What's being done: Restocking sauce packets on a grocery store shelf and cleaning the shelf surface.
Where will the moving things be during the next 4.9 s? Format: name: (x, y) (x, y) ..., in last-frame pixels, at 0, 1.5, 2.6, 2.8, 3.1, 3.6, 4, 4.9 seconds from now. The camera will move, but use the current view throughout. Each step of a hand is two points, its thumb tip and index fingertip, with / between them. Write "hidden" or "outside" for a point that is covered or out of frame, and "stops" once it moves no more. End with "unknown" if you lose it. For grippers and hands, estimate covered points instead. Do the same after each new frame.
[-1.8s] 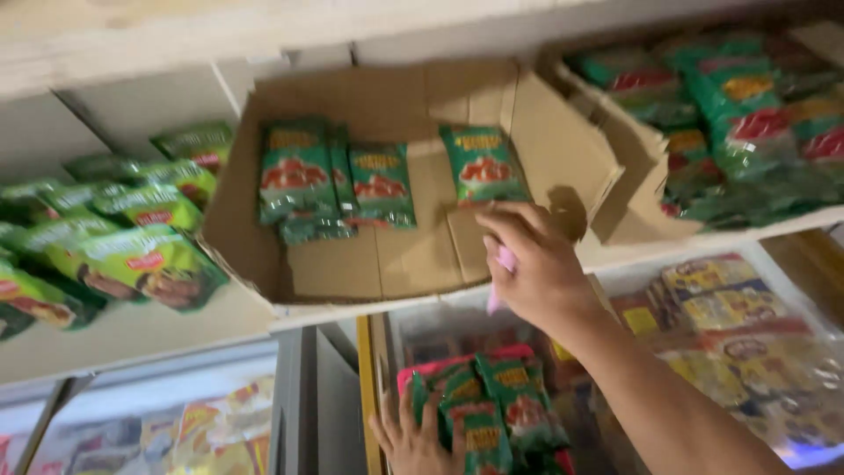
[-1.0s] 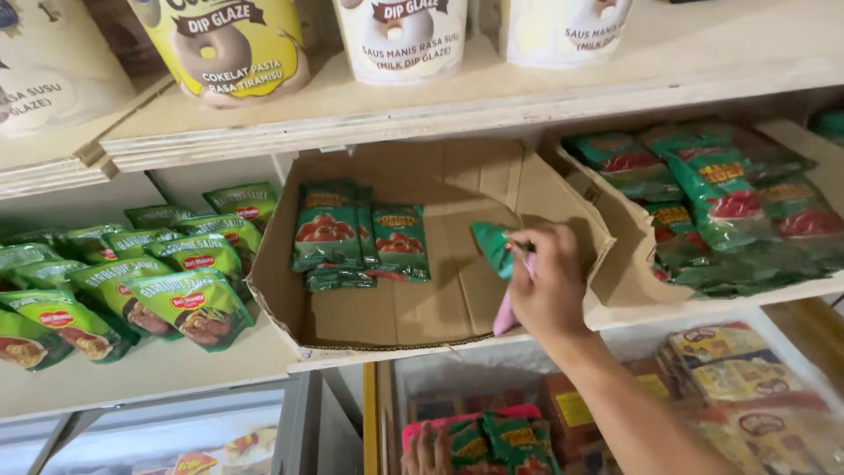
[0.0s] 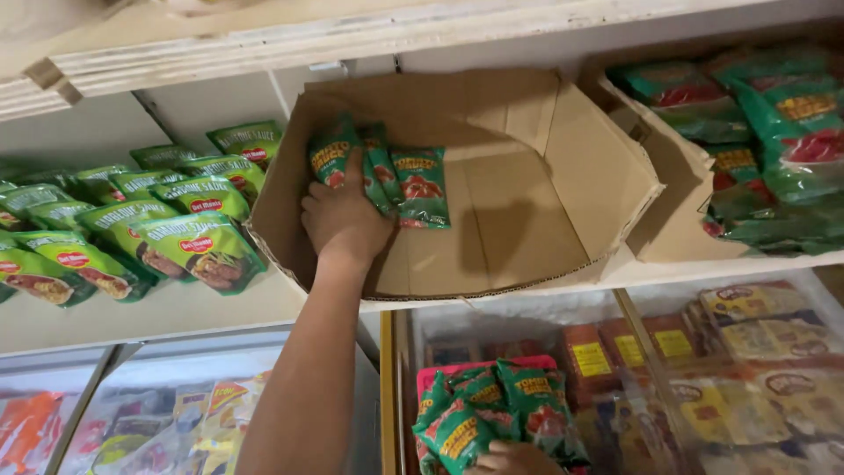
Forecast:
pink cleaning cloth: hidden outside outside outside outside outside outside (494, 326)
green tomato sauce packet: (462, 435) (529, 416) hidden hidden hidden hidden hidden hidden
bunch of green tomato sauce packets: (350, 165) (458, 406) (499, 402) (498, 410) (502, 391) (496, 384) (494, 373) (481, 359)
left hand: (400, 208)/(356, 147) (494, 445)/(462, 411) (527, 459)/(492, 393) (465, 409)/(428, 377) (495, 422)/(462, 372) (494, 427)/(465, 372) (487, 415)/(465, 371) (462, 295)/(450, 283)
right hand: outside (512, 448)/(508, 424) (550, 438)/(582, 395) (553, 436)/(585, 400) (527, 408)/(563, 366) (518, 407)/(545, 365) (532, 397)/(563, 361) (492, 318)/(496, 281)

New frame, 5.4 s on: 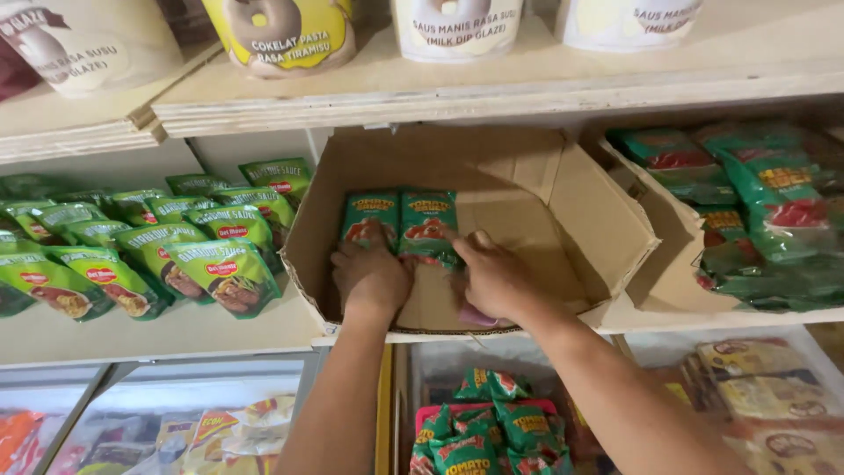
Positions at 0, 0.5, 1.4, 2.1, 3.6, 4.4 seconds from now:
pink cleaning cloth: (477, 314) (478, 311) outside (532, 443) outside outside
green tomato sauce packet: (369, 222) (383, 225) (477, 426) (415, 463) outside (526, 434)
green tomato sauce packet: (429, 227) (436, 224) (519, 420) (493, 428) (521, 379) (521, 379)
left hand: (415, 258)/(368, 219) (405, 252)/(382, 232) (466, 446)/(481, 393) (449, 426)/(448, 407) (369, 397)/(397, 444) (515, 450)/(502, 411)
right hand: (454, 271)/(442, 227) (456, 264)/(455, 231) (548, 438)/(539, 425) (508, 413)/(512, 405) outside/(464, 436) (535, 454)/(561, 433)

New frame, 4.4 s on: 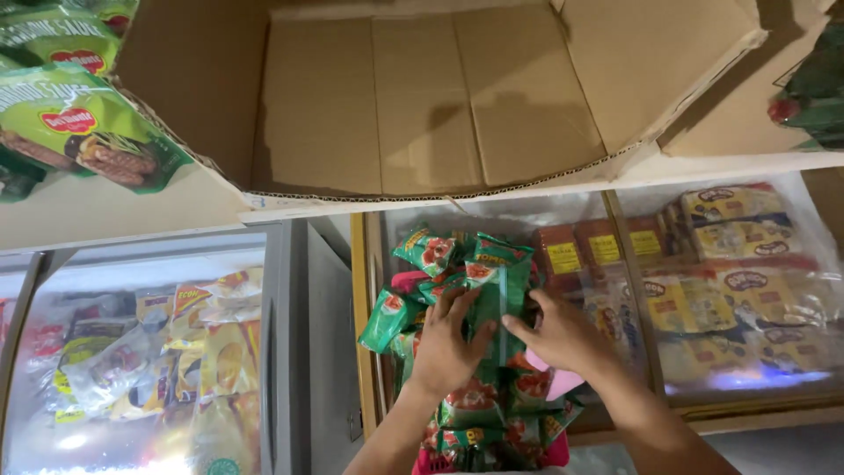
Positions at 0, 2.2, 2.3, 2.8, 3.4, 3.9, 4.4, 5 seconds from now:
pink cleaning cloth: (557, 376) hidden hidden (611, 184) (526, 120) (604, 92) (481, 59) (384, 51)
open cardboard display box: (429, 73) (486, 374) (494, 368) (502, 385) (501, 328) stops
left hand: (488, 325)/(475, 289) (295, 435)/(316, 412) (304, 383)/(329, 367) (380, 332)/(354, 318) (563, 202)/(595, 126) (623, 161)/(641, 88) (471, 103)/(478, 78) (423, 71)/(397, 58)
right hand: (506, 322)/(532, 299) (705, 237)/(695, 218) (702, 243)/(698, 228) (644, 193)/(669, 136) (557, 186)/(537, 131) (659, 95)/(681, 45) (600, 130)/(621, 73) (551, 162)/(568, 107)

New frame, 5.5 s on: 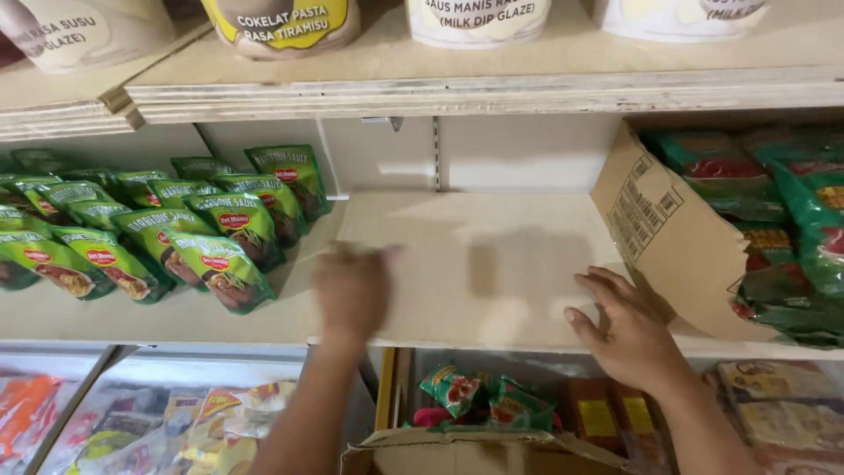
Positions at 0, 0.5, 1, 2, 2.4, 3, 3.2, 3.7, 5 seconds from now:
pink cleaning cloth: (385, 257) (553, 291) hidden hidden (459, 239) (344, 335) (351, 444) (298, 463) (300, 157)
open cardboard display box: (488, 457) (488, 457) (488, 457) (488, 457) (488, 457) (488, 457) outside (487, 461) (515, 263)
left hand: (387, 257)/(375, 265) (543, 292)/(546, 284) (318, 240)/(314, 234) (351, 236)/(346, 233) (523, 260)/(511, 244) (357, 329)/(347, 327) (379, 455)/(343, 429) (316, 461)/(358, 401) (327, 160)/(341, 140)
right hand: (573, 311)/(582, 276) (574, 318)/(584, 282) (569, 321)/(576, 282) (571, 326)/(578, 292) (568, 327)/(577, 294) (567, 412)/(563, 359) (568, 472)/(568, 420) outside/(687, 429) (514, 377)/(511, 344)

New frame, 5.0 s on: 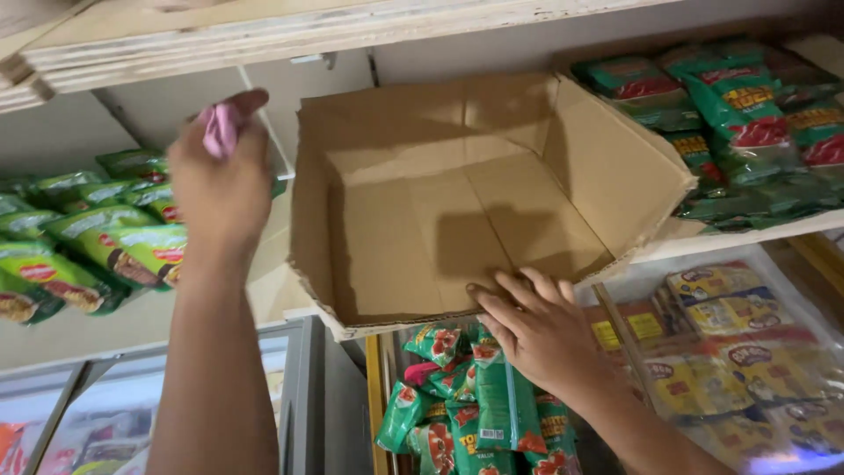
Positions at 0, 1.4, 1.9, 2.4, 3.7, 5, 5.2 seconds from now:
pink cleaning cloth: (220, 129) (381, 313) (483, 415) (517, 385) outside (525, 417) (533, 393)
open cardboard display box: (468, 205) (428, 215) stops
green tomato sauce packet: (506, 396) (506, 396) (506, 396) (487, 368) (473, 415) (486, 441) (467, 407)
left hand: (252, 128)/(264, 104) (404, 300)/(382, 267) (463, 402)/(471, 375) (482, 412)/(467, 384) (454, 416)/(500, 423) (449, 400)/(496, 397) (450, 398)/(477, 386)
right hand: (485, 318)/(477, 288) (501, 288)/(496, 261) (497, 434)/(481, 379) (505, 405)/(525, 376) outside (506, 431)/(504, 407) (510, 394)/(522, 387)

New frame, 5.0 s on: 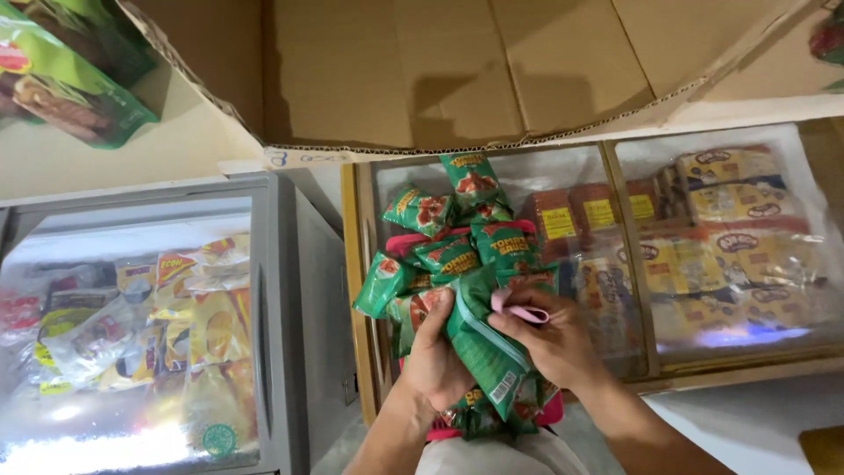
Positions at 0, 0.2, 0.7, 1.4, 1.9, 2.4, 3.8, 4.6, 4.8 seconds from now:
pink cleaning cloth: (520, 310) (542, 291) (442, 291) (491, 342) (519, 371) (583, 303) (642, 83) (652, 120) (639, 233)
green tomato sauce packet: (488, 340) (468, 304) (463, 348) (462, 292) (480, 289) (505, 270) outside outside outside
left hand: (443, 293)/(493, 290) (441, 289)/(471, 277) (436, 297)/(465, 292) (404, 272)/(442, 246) (461, 278)/(472, 272) (492, 248)/(494, 214) outside outside (641, 33)/(638, 16)
right hand: (499, 323)/(497, 298) (516, 291)/(530, 284) (461, 306)/(450, 276) (462, 357)/(483, 278) (503, 321)/(500, 308) (567, 304)/(562, 268) (626, 76)/(631, 54) (664, 85)/(658, 67) (611, 187)/(608, 170)

